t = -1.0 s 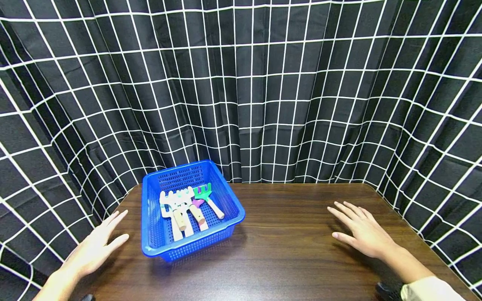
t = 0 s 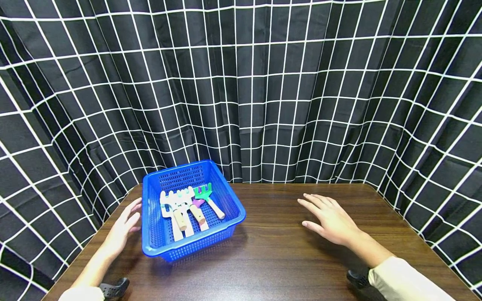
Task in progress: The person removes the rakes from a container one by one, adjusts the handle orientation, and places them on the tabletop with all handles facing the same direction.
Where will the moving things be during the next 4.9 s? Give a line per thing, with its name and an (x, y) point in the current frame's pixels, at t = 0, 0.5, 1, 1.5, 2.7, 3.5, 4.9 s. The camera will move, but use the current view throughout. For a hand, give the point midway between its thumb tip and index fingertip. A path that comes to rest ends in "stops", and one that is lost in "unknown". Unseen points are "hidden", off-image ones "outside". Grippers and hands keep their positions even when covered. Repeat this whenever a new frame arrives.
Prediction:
right hand: (305, 211) (289, 208) (272, 205) (252, 201) (209, 193) (201, 197) (205, 219)

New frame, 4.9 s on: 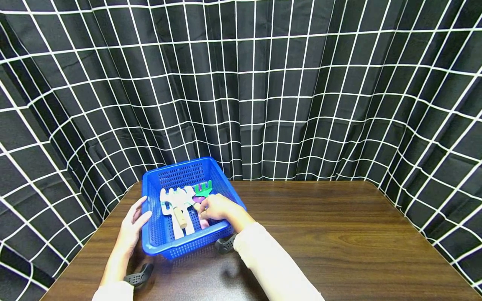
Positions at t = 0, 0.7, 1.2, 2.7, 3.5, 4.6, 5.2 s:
pale yellow rake with wooden handle: (193, 204) (195, 201) (197, 198) (228, 167) (249, 179) (249, 190) (247, 193)
right hand: (205, 217) (208, 202) (209, 190) (249, 163) (264, 177) (263, 196) (262, 204)

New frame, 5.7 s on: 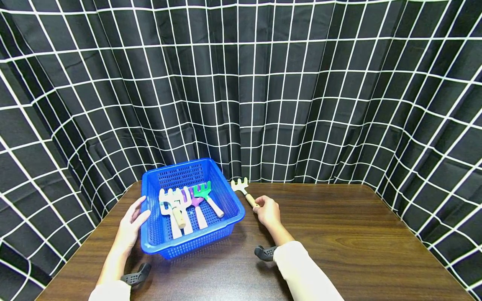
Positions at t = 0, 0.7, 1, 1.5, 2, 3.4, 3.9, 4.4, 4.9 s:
right hand: (260, 206) (259, 207) (261, 202) (253, 188) (235, 180) (208, 199) (206, 207) (206, 214) (205, 211)

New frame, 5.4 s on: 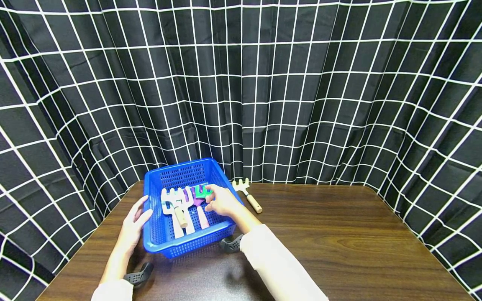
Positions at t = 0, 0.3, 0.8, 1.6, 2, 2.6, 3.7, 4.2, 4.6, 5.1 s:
green rake with pale handle: (210, 197) (212, 194) (214, 196) (213, 189) (227, 177) (248, 175) (270, 190) stops
right hand: (210, 199) (213, 194) (215, 193) (227, 182) (245, 176) (265, 175) (284, 189) (286, 191) (287, 194) (285, 199)

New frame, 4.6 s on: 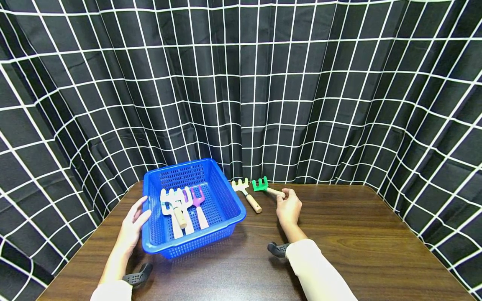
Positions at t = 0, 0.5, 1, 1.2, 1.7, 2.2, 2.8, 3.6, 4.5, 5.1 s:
right hand: (287, 194) (285, 199) (284, 202) (284, 202) (283, 200) (274, 190) (252, 184) (218, 190) (203, 210) (201, 220)

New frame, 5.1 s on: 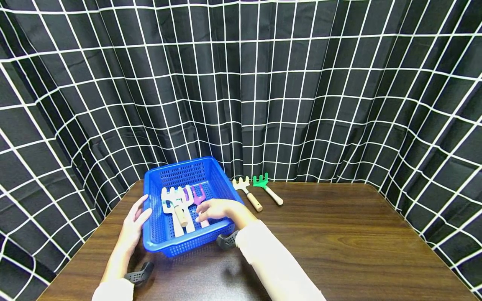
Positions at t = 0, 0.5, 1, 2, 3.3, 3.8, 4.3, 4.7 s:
purple rake with pink handle: (200, 206) (202, 205) (203, 205) (207, 191) (215, 193) (224, 186) (230, 177) (240, 171)
right hand: (201, 218) (202, 219) (204, 221) (212, 191) (230, 171) (243, 166) (257, 162) (268, 163)

